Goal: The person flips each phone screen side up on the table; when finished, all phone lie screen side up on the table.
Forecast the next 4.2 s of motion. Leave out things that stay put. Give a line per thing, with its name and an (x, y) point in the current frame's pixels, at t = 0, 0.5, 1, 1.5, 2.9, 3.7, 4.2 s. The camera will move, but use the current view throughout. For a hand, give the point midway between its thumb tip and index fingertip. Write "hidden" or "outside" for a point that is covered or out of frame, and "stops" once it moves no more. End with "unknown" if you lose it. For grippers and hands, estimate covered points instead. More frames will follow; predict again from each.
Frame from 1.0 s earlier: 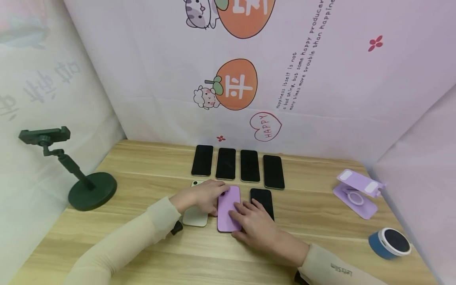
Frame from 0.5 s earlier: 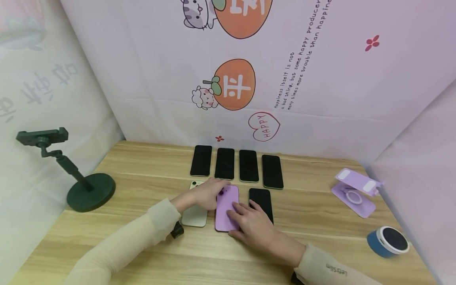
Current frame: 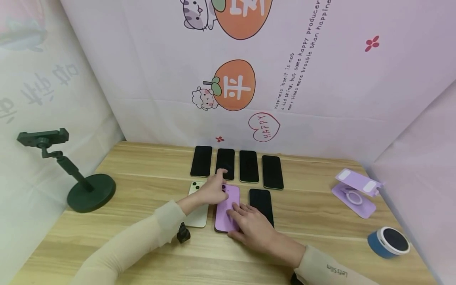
left hand: (231, 183) (229, 184) (227, 185) (232, 183) (251, 190) (232, 203) (231, 205)
right hand: (232, 222) (232, 219) (231, 217) (237, 209) (248, 215) (241, 221) (238, 227)

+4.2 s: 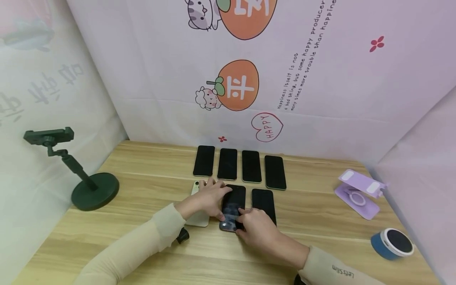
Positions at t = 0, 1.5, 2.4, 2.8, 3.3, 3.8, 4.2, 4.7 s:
left hand: (234, 205) (201, 195) (201, 191) (201, 187) (203, 186) (204, 182) (202, 179) (208, 177)
right hand: (241, 227) (205, 216) (203, 218) (203, 218) (203, 217) (204, 212) (211, 204) (217, 200)

